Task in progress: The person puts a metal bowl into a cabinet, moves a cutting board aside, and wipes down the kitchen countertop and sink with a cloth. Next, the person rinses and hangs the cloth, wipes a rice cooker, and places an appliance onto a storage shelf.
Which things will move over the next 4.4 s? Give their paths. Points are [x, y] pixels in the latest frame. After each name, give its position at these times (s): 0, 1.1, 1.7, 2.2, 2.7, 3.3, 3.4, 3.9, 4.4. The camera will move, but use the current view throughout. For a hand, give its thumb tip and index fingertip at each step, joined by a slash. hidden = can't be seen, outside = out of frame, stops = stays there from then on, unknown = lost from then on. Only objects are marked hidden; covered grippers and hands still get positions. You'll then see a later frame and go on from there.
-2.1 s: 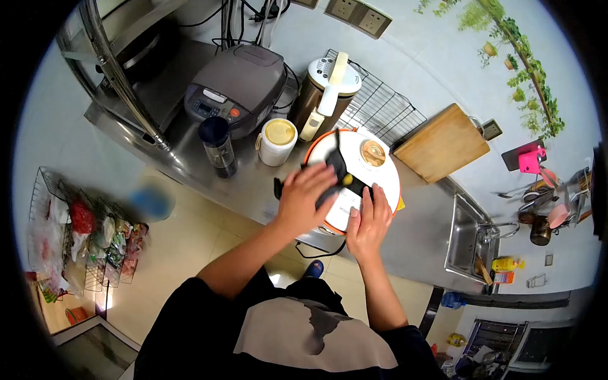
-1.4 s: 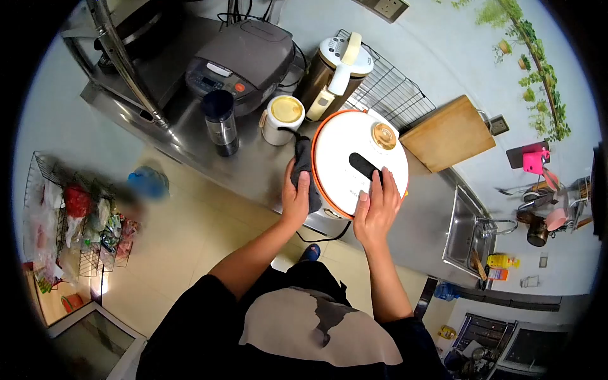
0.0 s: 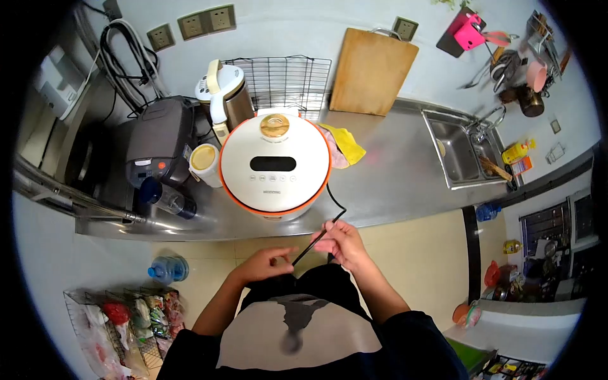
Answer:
white rice cooker with orange rim: [275, 166] [275, 166] [276, 166] [275, 168] [276, 174] [338, 178] [356, 174] [411, 145] [415, 142]
dark gray and yellow cloth: hidden [224, 209] [228, 216] [230, 222] [228, 229] [291, 239] [309, 232] hidden hidden
black power cord: [325, 231] [256, 117] [261, 121] [269, 121] [266, 131] [310, 147] [326, 145] [385, 122] [390, 121]
left hand: [289, 262]/[292, 251] [213, 163]/[221, 173] [220, 177]/[229, 193] [226, 176]/[236, 180] [234, 186]/[241, 193] [283, 190]/[294, 194] [298, 186]/[309, 189] unknown
right hand: [327, 224]/[322, 229] [308, 113]/[320, 111] [320, 127]/[320, 137] [330, 131]/[312, 135] [332, 143]/[312, 144] [394, 140]/[364, 138] [410, 139]/[381, 136] [449, 124]/[428, 121] [451, 125]/[435, 120]

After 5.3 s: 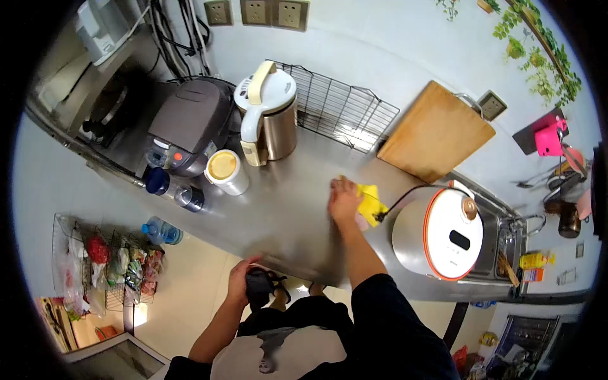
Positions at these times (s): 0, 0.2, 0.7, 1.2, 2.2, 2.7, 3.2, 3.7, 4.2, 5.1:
dark gray and yellow cloth: [258, 287] [250, 287] [293, 302] [407, 321] [478, 302] [519, 287] [542, 281] [547, 275] [546, 272] [547, 266]
yellow and pink cloth: [367, 206] [333, 227] [408, 284] [498, 259] [481, 282] [517, 271] [539, 262] [543, 257] [543, 254] [545, 248]
left hand: [249, 257]/[260, 256] [243, 258]/[252, 258] [295, 275]/[301, 276] [415, 299]/[415, 300] [494, 290]/[487, 284] [533, 273]/[527, 273] [552, 265]/[548, 265] [556, 259]/[552, 259] [556, 255]/[552, 255] [556, 259]/[553, 253]
right hand: [333, 191]/[334, 183] [296, 233]/[292, 224] [383, 295]/[378, 288] [514, 252]/[517, 247] [506, 281]/[506, 278] [537, 257]/[537, 252] unknown

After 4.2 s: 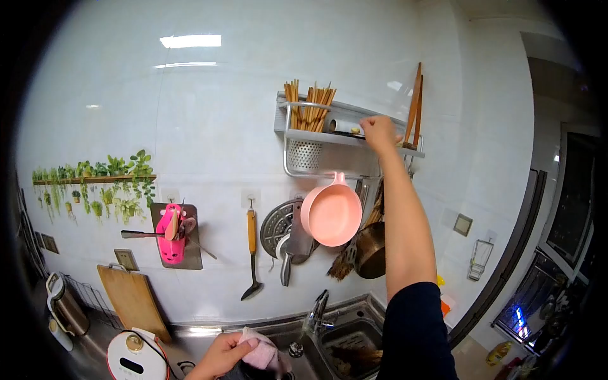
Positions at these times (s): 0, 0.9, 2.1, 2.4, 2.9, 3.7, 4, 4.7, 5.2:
dark gray and yellow cloth: [249, 373] [201, 366] [185, 369] [186, 366] [214, 376] [222, 376] outside [238, 379] outside
yellow and pink cloth: [261, 351] [254, 345] [240, 371] [238, 364] [240, 359] [253, 372] [251, 352] [272, 328] [350, 191]
left hand: [253, 342]/[261, 344] [227, 351]/[231, 345] [203, 356]/[214, 352] [210, 354]/[206, 351] [233, 350]/[235, 350] [236, 351]/[231, 354] [255, 362]/[247, 357] [251, 354]/[246, 331] [241, 367]/[241, 355]
right hand: [362, 122]/[363, 125] [282, 349]/[275, 333] [260, 364]/[259, 353] [267, 366]/[271, 354] [237, 345]/[239, 338] [260, 347]/[254, 336] [257, 341]/[261, 334] [288, 310]/[286, 300] [364, 151]/[362, 152]

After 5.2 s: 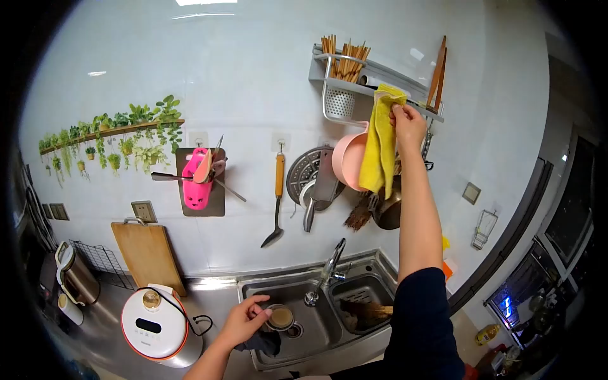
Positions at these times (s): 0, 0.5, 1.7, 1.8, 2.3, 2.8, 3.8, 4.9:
dark gray and yellow cloth: [261, 341] [258, 341] outside outside hidden [97, 346] [93, 343] [80, 342]
yellow and pink cloth: [381, 141] [386, 156] stops
left hand: [269, 313]/[268, 300] [264, 313]/[263, 304] [157, 369]/[165, 365] [132, 379]/[134, 372] unknown
right hand: [396, 106]/[394, 107] [382, 118]/[385, 111] outside/[185, 375] outside unknown

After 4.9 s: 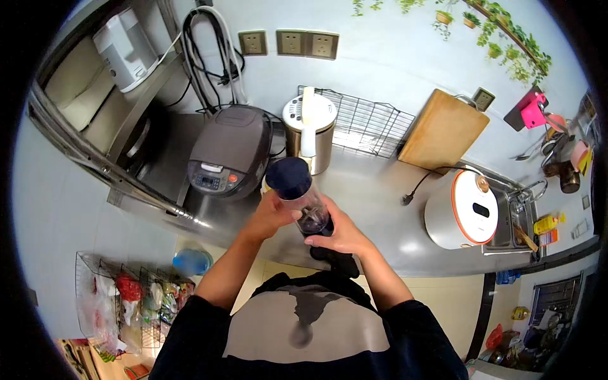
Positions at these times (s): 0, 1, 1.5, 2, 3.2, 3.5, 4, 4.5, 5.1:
clear portable blender with navy base: [310, 211] [332, 193] [334, 197] [342, 190] [360, 204] [351, 200] [353, 204] [348, 213] [344, 202]
navy blender lid: [289, 178] [317, 144] [307, 158] [304, 162] [317, 181] [324, 174] [325, 182] [339, 174] [336, 157]
left hand: [299, 212]/[299, 181] [325, 156]/[329, 135] [334, 167]/[314, 147] [295, 192]/[337, 163] [314, 205]/[325, 162] [325, 199]/[328, 155] [338, 191]/[326, 174] [346, 198]/[359, 144] [353, 167]/[333, 136]
right hand: [307, 243]/[313, 194] [327, 227]/[331, 190] [325, 219]/[350, 188] [345, 209]/[362, 177] [351, 221]/[379, 192] [355, 224]/[374, 192] [362, 229]/[375, 195] [342, 241]/[355, 203] [332, 230]/[351, 194]

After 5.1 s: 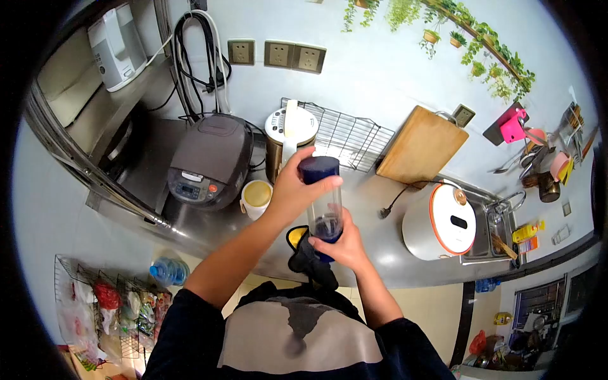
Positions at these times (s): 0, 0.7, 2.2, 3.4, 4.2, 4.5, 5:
clear portable blender with navy base: [325, 215] [341, 216] [376, 181] stops
navy blender lid: [319, 171] [359, 192] [395, 166] stops
white mug with yellow lid: [257, 199] [257, 199] [255, 197] [359, 205] stops
steel soy milk maker with white top: [290, 138] [290, 138] [290, 138] [290, 138] [285, 142] [291, 143] [304, 155]
left hand: [334, 181]/[315, 150] [311, 214]/[306, 185] [229, 263]/[230, 257] [229, 257]/[233, 252] [203, 256]/[207, 251] [202, 241]/[205, 237] [164, 202]/[165, 197]
right hand: [312, 242]/[331, 208] [323, 230]/[340, 210] [250, 215]/[272, 189] [348, 214]/[374, 203] [273, 177]/[288, 169] [294, 178]/[302, 171] [330, 193]/[346, 182]

